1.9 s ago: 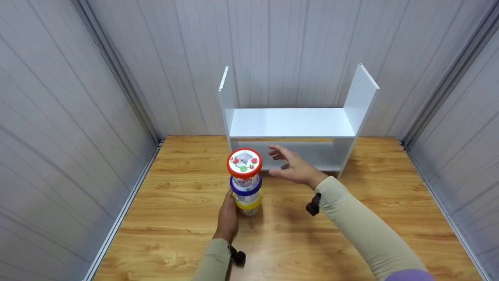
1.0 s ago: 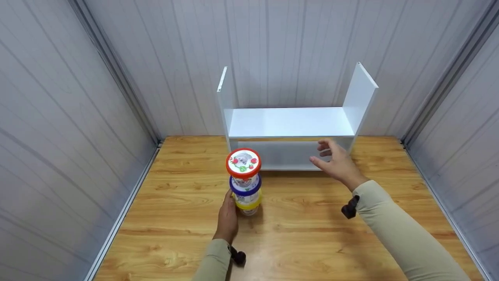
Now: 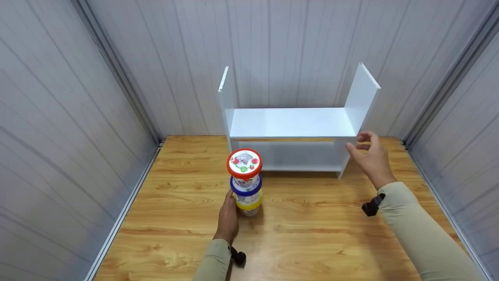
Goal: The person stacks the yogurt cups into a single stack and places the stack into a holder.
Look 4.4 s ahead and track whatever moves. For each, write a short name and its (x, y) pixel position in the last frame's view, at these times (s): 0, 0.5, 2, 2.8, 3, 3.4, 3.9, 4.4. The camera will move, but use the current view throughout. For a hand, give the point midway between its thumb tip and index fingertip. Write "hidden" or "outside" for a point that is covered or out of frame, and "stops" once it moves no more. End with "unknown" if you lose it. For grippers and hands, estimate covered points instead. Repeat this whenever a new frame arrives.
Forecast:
stack of three yogurt cups with red, blue and yellow lids: (246, 183) (246, 184) (246, 183) (246, 183) (246, 183) (249, 182) (257, 180) (265, 178)
left hand: (231, 189) (232, 189) (231, 188) (243, 195) (243, 194) (247, 193) (254, 190) (262, 189)
right hand: (351, 138) (358, 130) (354, 122) stops

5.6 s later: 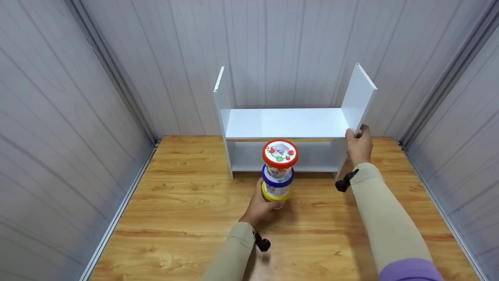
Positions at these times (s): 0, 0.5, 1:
stack of three yogurt cups with red, blue and yellow lids: (278, 175) (283, 169) (283, 162)
left hand: (271, 187) (276, 181) (278, 175)

